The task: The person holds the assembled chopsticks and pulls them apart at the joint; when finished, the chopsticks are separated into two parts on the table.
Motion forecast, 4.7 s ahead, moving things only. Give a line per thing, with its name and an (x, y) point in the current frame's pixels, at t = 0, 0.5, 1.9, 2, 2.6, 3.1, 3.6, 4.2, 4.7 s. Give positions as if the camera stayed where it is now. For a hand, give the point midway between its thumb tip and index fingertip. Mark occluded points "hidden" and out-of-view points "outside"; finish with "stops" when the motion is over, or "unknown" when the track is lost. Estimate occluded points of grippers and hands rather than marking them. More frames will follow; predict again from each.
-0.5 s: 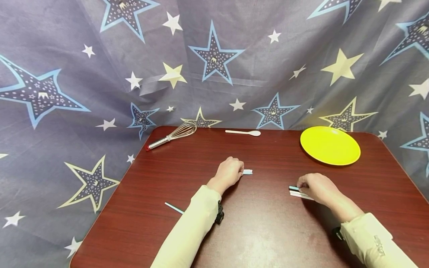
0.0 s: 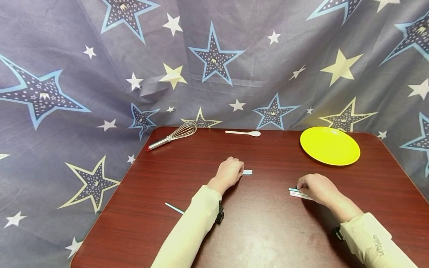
left hand: (236, 172) (236, 172) (233, 177) (232, 178) (222, 183) (211, 189) (192, 200) (179, 209) (179, 212)
right hand: (295, 189) (295, 189) (290, 188) (288, 188) (281, 191) (279, 194) (276, 196) (272, 199) (272, 199)

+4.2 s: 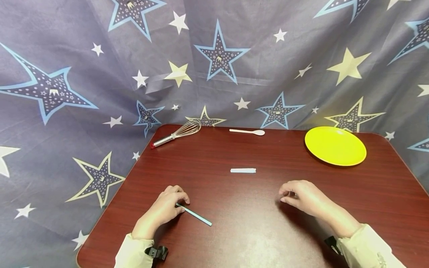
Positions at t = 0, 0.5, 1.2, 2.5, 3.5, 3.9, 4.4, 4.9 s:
light blue chopstick tip section: (179, 205) (181, 207) (191, 205) (245, 201) (254, 200) (256, 201) stops
light blue chopstick handle section: (199, 217) (202, 213) (214, 210) (268, 202) stops
left hand: (183, 206) (183, 209) (192, 204) (241, 199) (256, 200) (257, 201) stops
right hand: (276, 198) (275, 198) (275, 199) (260, 202) (264, 204) stops

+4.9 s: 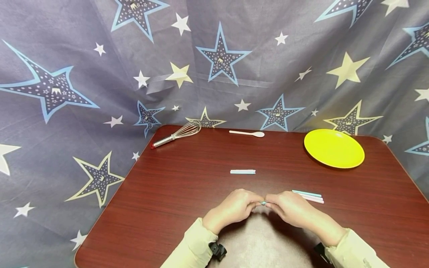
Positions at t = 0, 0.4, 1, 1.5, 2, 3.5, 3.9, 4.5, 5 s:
light blue chopstick tip section: (258, 203) (258, 203) (258, 203) (257, 201) (250, 196) (242, 188) (241, 186) (240, 182) (240, 179)
light blue chopstick handle section: (269, 203) (269, 203) (269, 203) (269, 201) (279, 196) (295, 195) (297, 194) (301, 192) (304, 191)
left hand: (258, 205) (256, 206) (255, 205) (255, 202) (247, 195) (236, 188) (235, 185) (231, 181) (232, 178)
right hand: (264, 207) (265, 207) (265, 207) (265, 206) (272, 196) (290, 195) (294, 195) (297, 192) (299, 191)

